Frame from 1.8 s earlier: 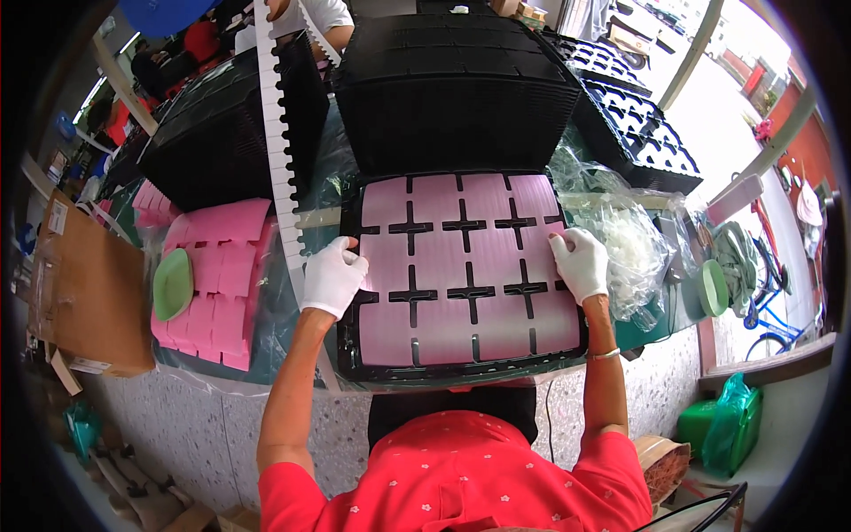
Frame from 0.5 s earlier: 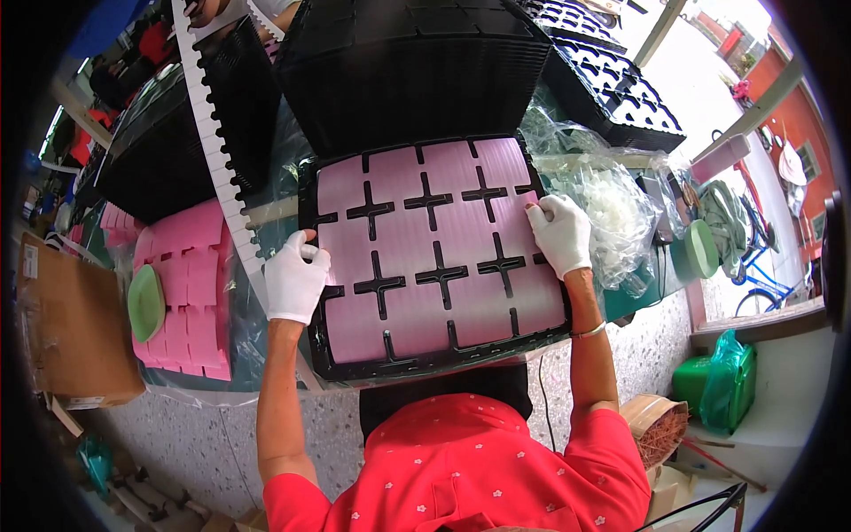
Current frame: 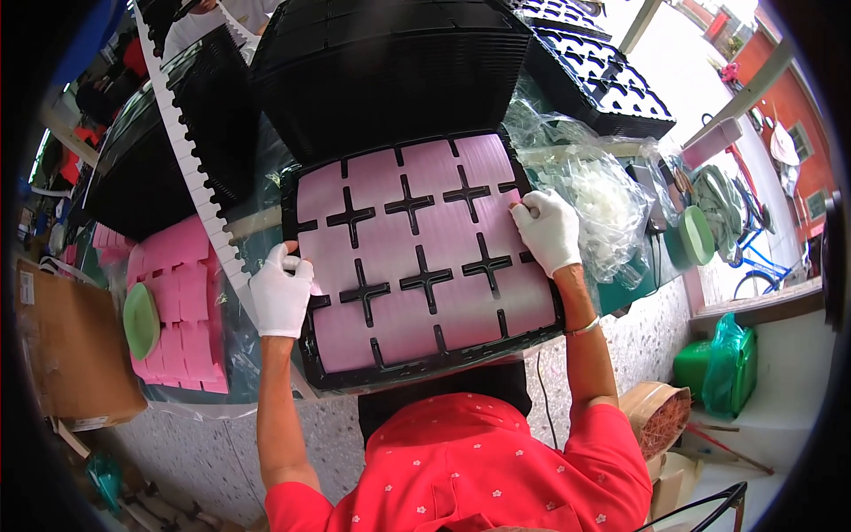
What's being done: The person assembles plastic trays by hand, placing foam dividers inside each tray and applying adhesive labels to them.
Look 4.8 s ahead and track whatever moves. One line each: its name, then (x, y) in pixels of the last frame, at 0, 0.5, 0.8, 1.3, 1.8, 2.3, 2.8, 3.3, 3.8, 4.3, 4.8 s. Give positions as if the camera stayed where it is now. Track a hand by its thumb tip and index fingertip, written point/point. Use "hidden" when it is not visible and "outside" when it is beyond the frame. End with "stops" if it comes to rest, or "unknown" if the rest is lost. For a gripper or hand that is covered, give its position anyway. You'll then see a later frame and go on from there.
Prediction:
left hand: (307, 261)/(297, 246) (303, 262)/(294, 247) (305, 262)/(294, 245) (303, 260)/(293, 243) (308, 264)/(294, 246) (299, 257)/(289, 240) (295, 265)/(281, 246) (302, 266)/(291, 248) (306, 262)/(293, 246) (299, 265)/(288, 247) (287, 268)/(278, 249)
right hand: (513, 208)/(522, 209) (510, 208)/(520, 210) (511, 209)/(522, 209) (509, 206)/(520, 208) (513, 210)/(523, 210) (513, 201)/(522, 200) (516, 208)/(525, 208) (522, 207)/(533, 203) (531, 207)/(538, 203) (519, 207)/(528, 207) (513, 205)/(523, 207)

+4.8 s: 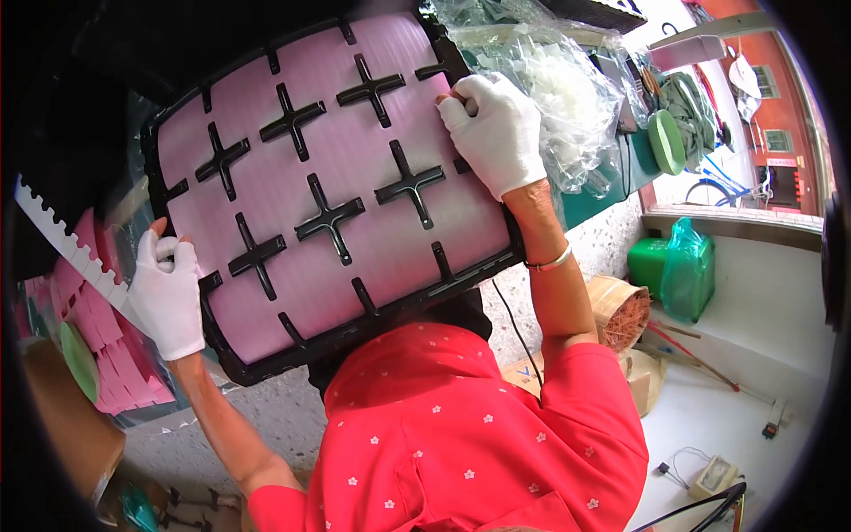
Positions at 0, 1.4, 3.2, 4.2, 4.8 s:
left hand: (179, 245)/(165, 225) (253, 233)/(205, 196) (310, 379)/(260, 328) (377, 364)/(316, 286) (346, 268)/(277, 190)
right hand: (445, 102)/(459, 103) (403, 109)/(400, 74) (464, 266)/(464, 211) (464, 280)/(467, 221) (379, 208)/(371, 144)

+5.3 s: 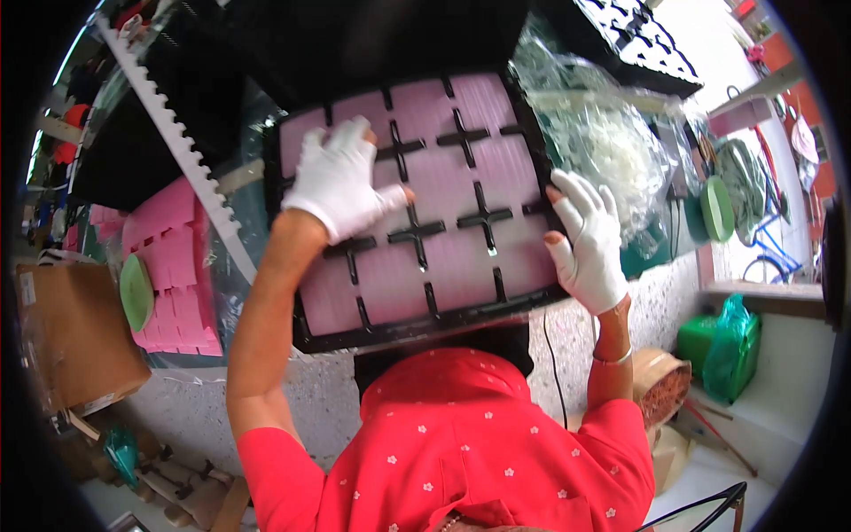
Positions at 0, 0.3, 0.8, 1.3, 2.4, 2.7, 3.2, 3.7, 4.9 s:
black plastic tray with pink foam sheet: (408, 197) (408, 197) (408, 197) (408, 197) (408, 197) (407, 198) (411, 193) (416, 188) outside
left hand: (404, 192)/(363, 134) (388, 270)/(368, 187) (332, 342)/(293, 287) (365, 353)/(322, 288) (284, 193)/(255, 171) (292, 241)/(272, 233) (276, 232)/(257, 218) (269, 237)/(248, 205) (260, 1)/outside
right hand: (543, 233)/(553, 194) (563, 276)/(570, 242) (522, 314)/(531, 261) (516, 315)/(523, 262) (568, 153)/(568, 133) (543, 179)/(545, 168) (546, 183)/(549, 167) (581, 155)/(591, 114) outside

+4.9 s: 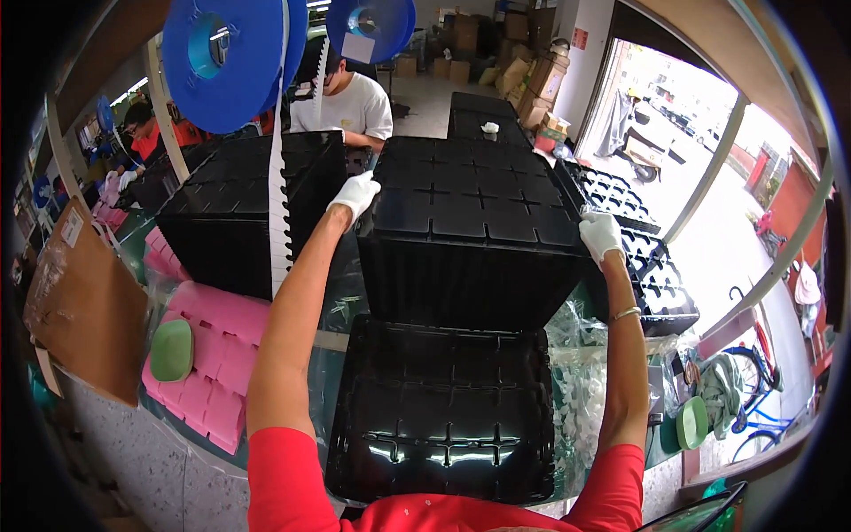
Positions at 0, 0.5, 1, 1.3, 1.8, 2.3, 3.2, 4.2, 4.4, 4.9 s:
long white strip of adhesive labels: (279, 219) (279, 219) (308, 271) (294, 278) (361, 304) (325, 277) (332, 278) (349, 293) (331, 308) (341, 305)
small white adhesive label: hidden hidden hidden hidden (409, 456) (498, 397) hidden (521, 357) stops
small white adhesive label: hidden hidden hidden hidden hidden hidden hidden (432, 390) (405, 344) (393, 342)
left hand: (379, 187)/(372, 171) (368, 165)/(366, 152) (334, 385)/(325, 361) (305, 393)/(341, 380) (393, 440)/(413, 415) (377, 417)/(388, 412) (374, 425)/(395, 419) (343, 403)/(358, 401) (329, 434)/(343, 428) (320, 435)/(335, 433)
right hand: (581, 222)/(577, 220) (612, 220)/(614, 210) (509, 438)/(503, 427) (414, 475)/(408, 456) (411, 459)/(417, 456) (508, 399)/(507, 402) (514, 368)/(520, 358) (444, 401)/(446, 399) (413, 345)/(415, 342) (389, 342)/(403, 337)

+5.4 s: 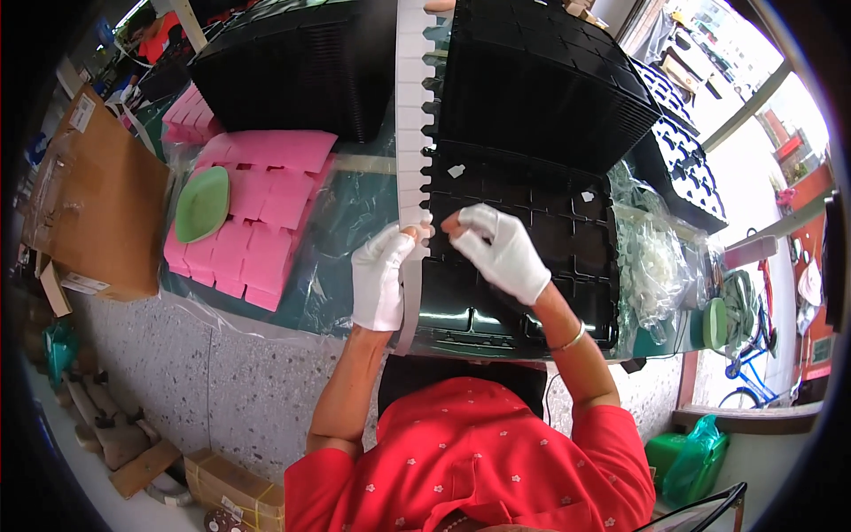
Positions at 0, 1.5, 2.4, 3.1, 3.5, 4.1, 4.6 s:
long white strip of adhesive labels: (412, 140) (404, 187) (511, 166) (466, 160) (391, 150) (345, 84) (424, 102)
small white adhesive label: hidden hidden (521, 274) (586, 310) stops
left hand: (408, 236)/(424, 228) (397, 276)/(412, 259) (495, 262)/(503, 258) (431, 245)/(445, 239) (372, 232)/(380, 225) (335, 101)/(333, 99) (382, 179)/(362, 153)
right hand: (452, 238)/(451, 225) (461, 280)/(467, 267) (513, 279)/(528, 275) (581, 315)/(589, 313) (598, 312)/(612, 307) (595, 330)/(597, 318) (608, 324)/(606, 316)

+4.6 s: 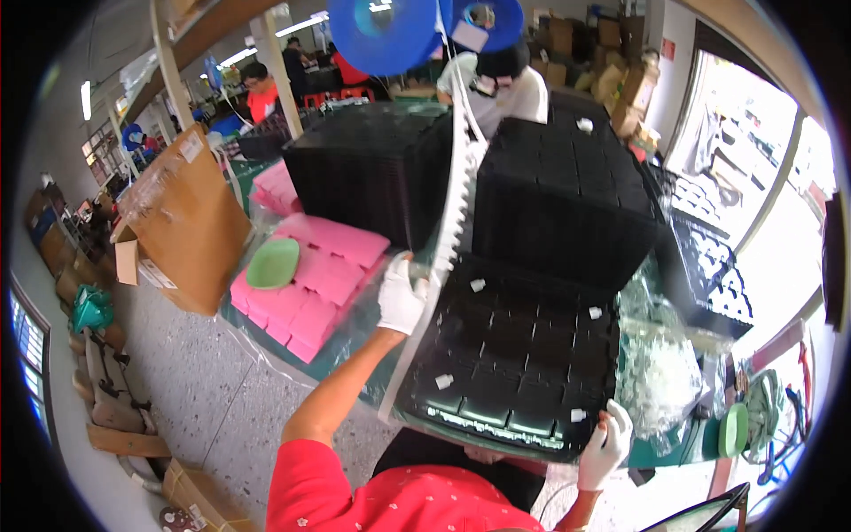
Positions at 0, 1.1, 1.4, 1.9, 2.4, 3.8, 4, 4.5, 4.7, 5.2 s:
long white strip of adhesive labels: (455, 219) (429, 218) stops
small white adhesive label: (444, 382) (444, 382) (444, 382) (444, 382) (444, 382) (444, 380) (513, 368) hidden hidden hidden
left hand: (419, 278)/(407, 254) (437, 409)/(442, 383) (436, 382)/(445, 365) (446, 378)/(450, 372) (431, 385)/(433, 378) (436, 421)/(435, 399) (439, 421)/(437, 400) (441, 416)/(441, 400) (447, 420)/(455, 407) (534, 453)/(546, 433)
right hand: (601, 427)/(600, 419) (578, 423)/(583, 412) (480, 388)/(476, 377) (483, 388)/(479, 377) (466, 388)/(460, 379) (461, 381)/(461, 376) (530, 372)/(536, 371) (656, 389)/(659, 384) (655, 397)/(658, 391) (582, 423)/(589, 409)

